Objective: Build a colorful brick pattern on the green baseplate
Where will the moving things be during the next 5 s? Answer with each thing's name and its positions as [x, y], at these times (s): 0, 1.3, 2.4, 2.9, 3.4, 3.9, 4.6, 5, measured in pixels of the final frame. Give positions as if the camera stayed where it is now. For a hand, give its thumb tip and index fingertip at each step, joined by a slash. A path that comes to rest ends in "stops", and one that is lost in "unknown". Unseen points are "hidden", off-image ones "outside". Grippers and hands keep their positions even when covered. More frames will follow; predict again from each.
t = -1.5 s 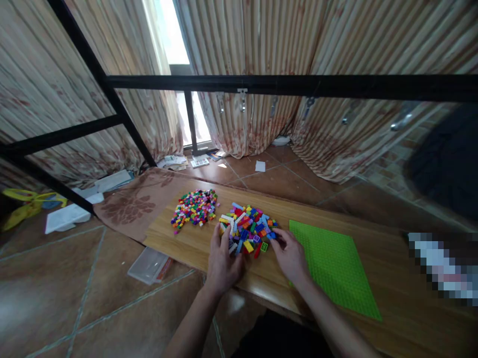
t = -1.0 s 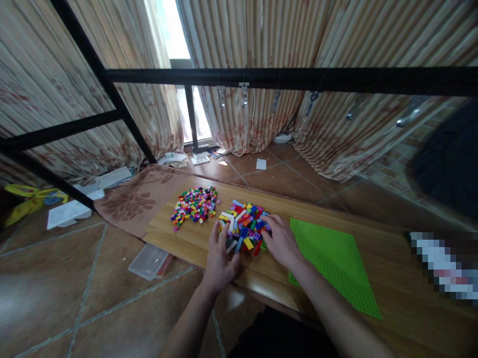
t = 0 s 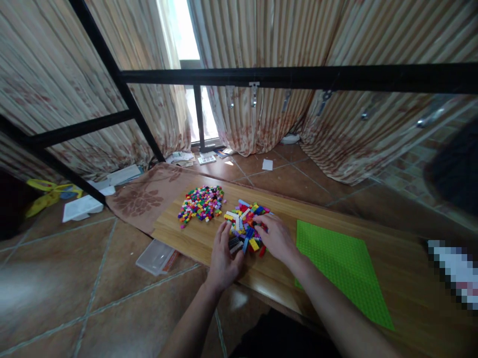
yellow brick: [255, 209] [256, 207] [284, 225] [271, 246] [276, 253] [282, 260] [279, 257] [250, 226]
left hand: [238, 252]/[233, 224] [232, 244]/[229, 225] [231, 244]/[225, 227] [278, 249]/[275, 239] [284, 262]/[277, 246] [287, 267]/[285, 253] [278, 261]/[280, 252] [250, 230]/[253, 224]
right hand: [256, 226]/[251, 223] [265, 208]/[260, 202] [286, 220]/[283, 219] [281, 241]/[269, 240] [279, 252]/[271, 252] [288, 246]/[277, 250] [284, 250]/[280, 250] [295, 228]/[294, 227]

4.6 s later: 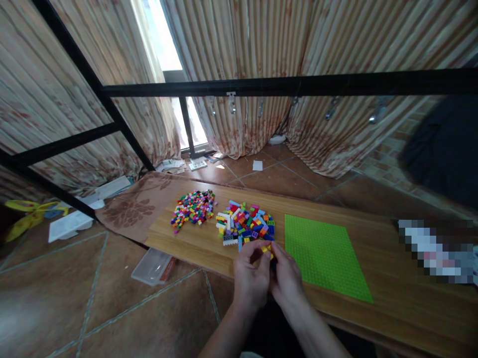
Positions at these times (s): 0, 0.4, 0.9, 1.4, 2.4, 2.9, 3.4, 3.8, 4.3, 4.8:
yellow brick: [267, 250] [240, 225] hidden hidden hidden hidden hidden hidden hidden hidden
small green brick: hidden hidden hidden hidden [256, 231] [270, 246] [258, 237] [243, 225] hidden hidden
small orange and purple bricks: hidden hidden hidden hidden [262, 231] [275, 245] [279, 241] hidden hidden hidden
left hand: [266, 254]/[268, 245] [240, 229]/[243, 223] [236, 233]/[245, 221] [240, 236]/[243, 227] [262, 236]/[263, 230] [274, 251]/[277, 243] [264, 242]/[262, 233] [245, 229]/[246, 219] [261, 233]/[265, 228] [253, 238]/[255, 229]
right hand: [272, 242]/[268, 243] [282, 222]/[281, 221] [273, 225]/[269, 218] [264, 236]/[256, 228] [265, 236]/[263, 231] [276, 235]/[269, 237] [280, 231]/[275, 227] [294, 224]/[288, 220] [272, 225]/[268, 221] [266, 215]/[258, 213]

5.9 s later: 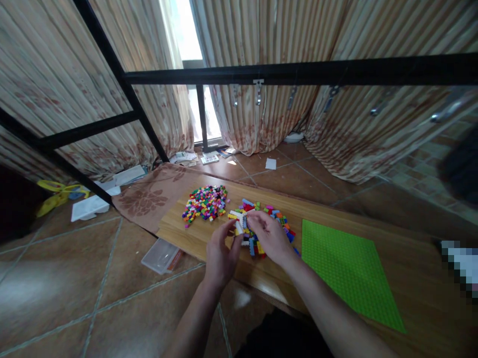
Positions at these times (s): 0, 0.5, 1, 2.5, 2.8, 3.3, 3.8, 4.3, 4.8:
white brick: [240, 227] [278, 253] [294, 242] hidden hidden hidden hidden hidden hidden
narrow yellow brick: [237, 231] [271, 258] [248, 242] [257, 270] [230, 247] [230, 231] hidden hidden hidden
left hand: [241, 236]/[236, 221] [274, 264]/[277, 247] [248, 241]/[244, 232] [257, 259]/[261, 256] [231, 241]/[231, 237] [224, 230]/[229, 221] [236, 233]/[238, 227] [234, 233]/[236, 228] [231, 233]/[237, 230]
right hand: [249, 219]/[244, 217] [280, 241]/[272, 242] [288, 239]/[284, 232] [259, 267]/[257, 262] [271, 246]/[269, 242] [265, 221]/[260, 215] [264, 221]/[256, 224] [256, 204]/[250, 200] [259, 207]/[249, 209]

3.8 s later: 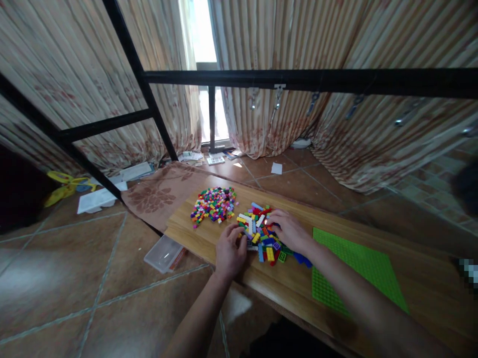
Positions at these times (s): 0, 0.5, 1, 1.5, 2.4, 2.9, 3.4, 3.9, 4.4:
left hand: [244, 236]/[247, 231] [243, 236]/[245, 231] [240, 237]/[246, 233] [240, 237]/[245, 236] [237, 237]/[242, 231] [234, 236]/[239, 227] [233, 235]/[237, 225] [234, 235]/[236, 225] [242, 234]/[240, 224]
right hand: [274, 226]/[266, 229] [265, 208]/[259, 203] [269, 211]/[259, 213] [253, 214]/[245, 216] [256, 221]/[251, 219] [250, 238]/[238, 227] [249, 233]/[234, 224] [249, 237]/[238, 222] [248, 236]/[238, 223]

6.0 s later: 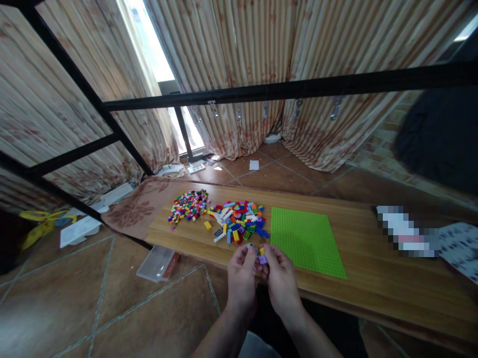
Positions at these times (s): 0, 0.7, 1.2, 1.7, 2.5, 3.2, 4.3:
gray brick: [254, 251] [255, 264] hidden hidden hidden hidden hidden
yellow rectangular brick: [262, 251] [272, 257] [267, 236] hidden hidden hidden hidden
left hand: [256, 248]/[256, 250] [270, 260]/[268, 260] [233, 218]/[235, 218] [230, 219]/[233, 212] [217, 213]/[216, 207] [210, 210]/[211, 205] [211, 227]/[207, 219]
right hand: [263, 245]/[261, 253] [272, 249]/[268, 250] [265, 233]/[263, 229] [246, 214]/[242, 209] [265, 225]/[259, 220] [264, 205]/[258, 201] [282, 218]/[283, 214]

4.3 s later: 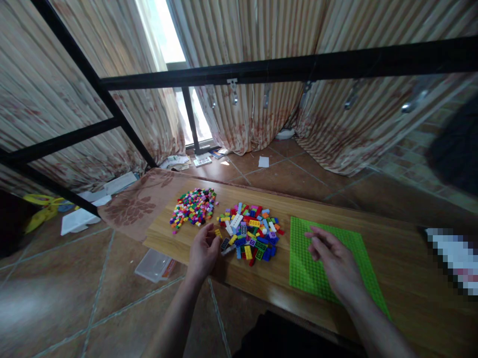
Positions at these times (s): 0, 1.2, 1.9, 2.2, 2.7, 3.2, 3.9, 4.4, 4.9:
long yellow brick: [218, 234] [325, 249] [329, 252] [328, 256] [330, 259] stops
left hand: [218, 236]/[214, 224] [312, 254]/[329, 240] [324, 256]/[335, 249] [324, 261]/[336, 254] [322, 261]/[333, 255] [315, 263]/[330, 253] [315, 266]/[329, 254] [321, 266]/[331, 256] [315, 264]/[333, 256]
right hand: [311, 236]/[308, 228] [350, 276]/[343, 255] [353, 279]/[347, 272] [353, 284]/[347, 276] [358, 282]/[351, 275] [359, 283]/[351, 275] [362, 283]/[351, 273] [358, 283]/[349, 272] [360, 283]/[350, 268]

